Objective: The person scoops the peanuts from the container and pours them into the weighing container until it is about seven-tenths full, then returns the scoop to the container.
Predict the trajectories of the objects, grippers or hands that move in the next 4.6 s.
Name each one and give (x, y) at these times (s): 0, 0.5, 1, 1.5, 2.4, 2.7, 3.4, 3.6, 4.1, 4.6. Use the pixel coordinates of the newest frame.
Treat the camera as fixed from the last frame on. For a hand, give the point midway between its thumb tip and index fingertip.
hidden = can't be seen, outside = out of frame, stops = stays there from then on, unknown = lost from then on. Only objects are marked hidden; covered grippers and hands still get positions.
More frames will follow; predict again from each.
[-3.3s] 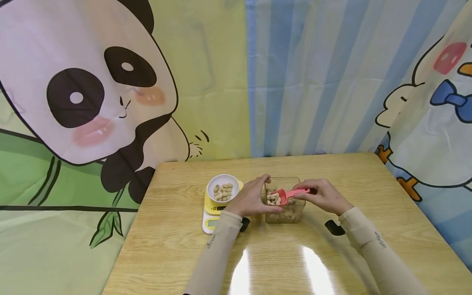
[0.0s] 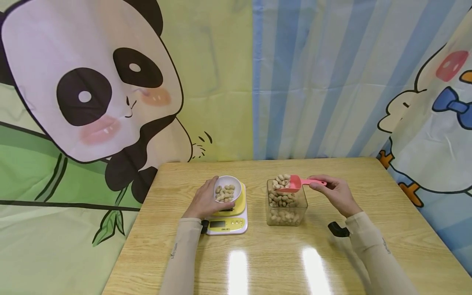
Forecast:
pink plastic scoop: (297, 183) (289, 173) (271, 168) (254, 168) (249, 175) (249, 176) (247, 182) stops
right hand: (310, 183) (301, 174) (283, 166) (266, 167) (261, 173) (260, 174) (255, 178) stops

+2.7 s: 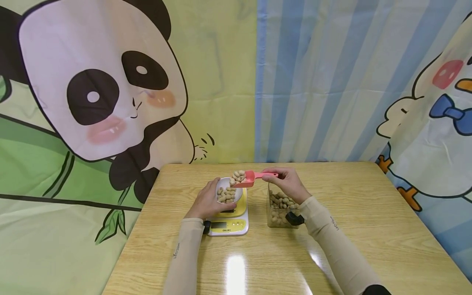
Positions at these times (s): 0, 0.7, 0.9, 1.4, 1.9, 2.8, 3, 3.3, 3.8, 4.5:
pink plastic scoop: (251, 177) (249, 183) (247, 184) (247, 185) (246, 184) (267, 179) (279, 177) (293, 181) (296, 191) (296, 193)
left hand: (225, 191) (226, 191) (226, 191) (226, 191) (226, 191) (226, 192) (226, 191) (226, 191) (226, 191) (233, 183)
right hand: (262, 176) (257, 180) (255, 181) (254, 182) (254, 181) (280, 176) (293, 176) (307, 180) (306, 189) (305, 192)

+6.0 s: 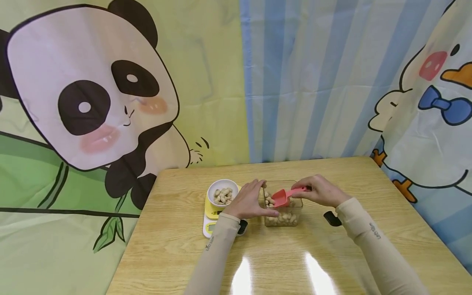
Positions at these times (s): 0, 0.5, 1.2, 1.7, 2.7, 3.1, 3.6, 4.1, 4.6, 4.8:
left hand: (271, 199) (272, 200) (271, 199) (271, 198) (266, 194) (255, 186) (235, 186) (226, 191) stops
right hand: (291, 195) (291, 197) (293, 196) (295, 194) (298, 192) (299, 192) stops

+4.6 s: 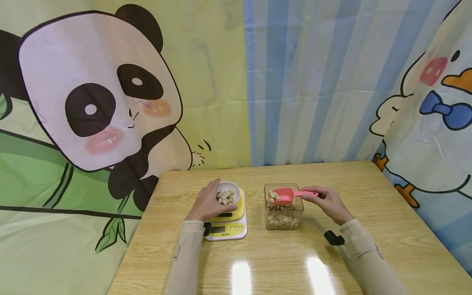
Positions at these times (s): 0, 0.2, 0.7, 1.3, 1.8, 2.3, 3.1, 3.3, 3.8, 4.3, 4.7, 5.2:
pink plastic scoop: (289, 195) (290, 194) (291, 190) (286, 183) (270, 175) (254, 173) (242, 185) (241, 186) (240, 185) (241, 184) (246, 182) (265, 179)
right hand: (302, 194) (303, 193) (304, 190) (299, 183) (282, 174) (266, 173) (248, 182) (246, 184) (242, 184) (244, 183) (253, 179) (278, 176)

